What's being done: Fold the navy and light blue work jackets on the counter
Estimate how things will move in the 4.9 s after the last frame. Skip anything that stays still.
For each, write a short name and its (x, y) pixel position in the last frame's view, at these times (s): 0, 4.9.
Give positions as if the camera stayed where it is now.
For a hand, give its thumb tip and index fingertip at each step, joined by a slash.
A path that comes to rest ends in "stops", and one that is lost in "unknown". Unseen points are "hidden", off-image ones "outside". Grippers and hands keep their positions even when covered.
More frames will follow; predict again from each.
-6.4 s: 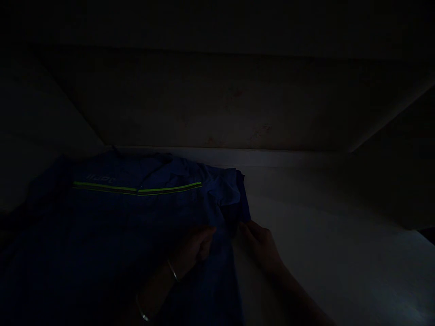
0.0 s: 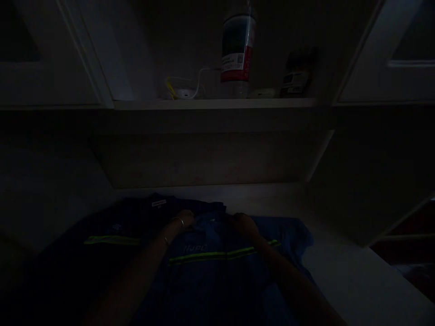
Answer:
light blue work jacket: (228, 272) (231, 308)
left hand: (201, 220)/(197, 214) (134, 303)/(138, 292)
right hand: (231, 219)/(233, 223) (297, 218)/(298, 212)

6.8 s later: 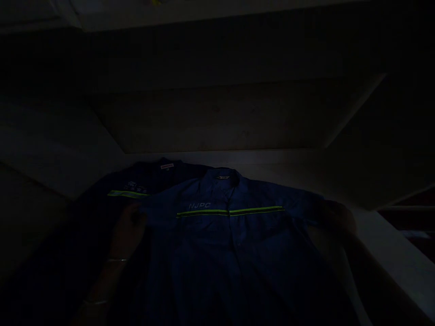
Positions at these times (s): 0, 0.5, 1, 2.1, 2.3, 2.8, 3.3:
light blue work jacket: (231, 249) (236, 249) (240, 244) (237, 249) stops
left hand: (147, 212)/(143, 205) (196, 212)/(194, 202) (197, 221)/(193, 205) (198, 223)/(195, 209) (198, 223)/(195, 209) (198, 219)/(197, 208) (248, 200)/(252, 201)

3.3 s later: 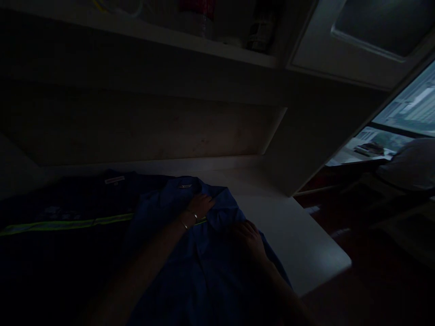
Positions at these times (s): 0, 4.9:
light blue work jacket: (200, 254) (188, 209)
left hand: (209, 204)/(213, 204) (144, 185)/(137, 178)
right hand: (235, 233)/(228, 229) (226, 174)/(233, 164)

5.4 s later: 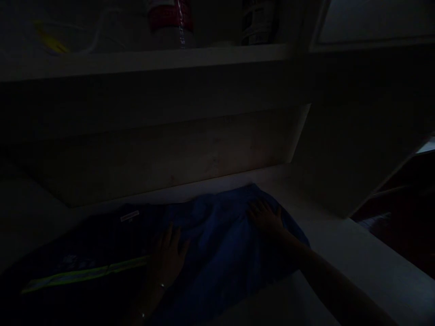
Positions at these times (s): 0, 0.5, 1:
light blue work jacket: (224, 249) (263, 235) (261, 234)
left hand: (186, 241)/(181, 227) (237, 214)/(237, 202) (227, 202)/(217, 194)
right hand: (249, 212)/(249, 204) (291, 207)/(283, 200) (295, 206)/(287, 199)

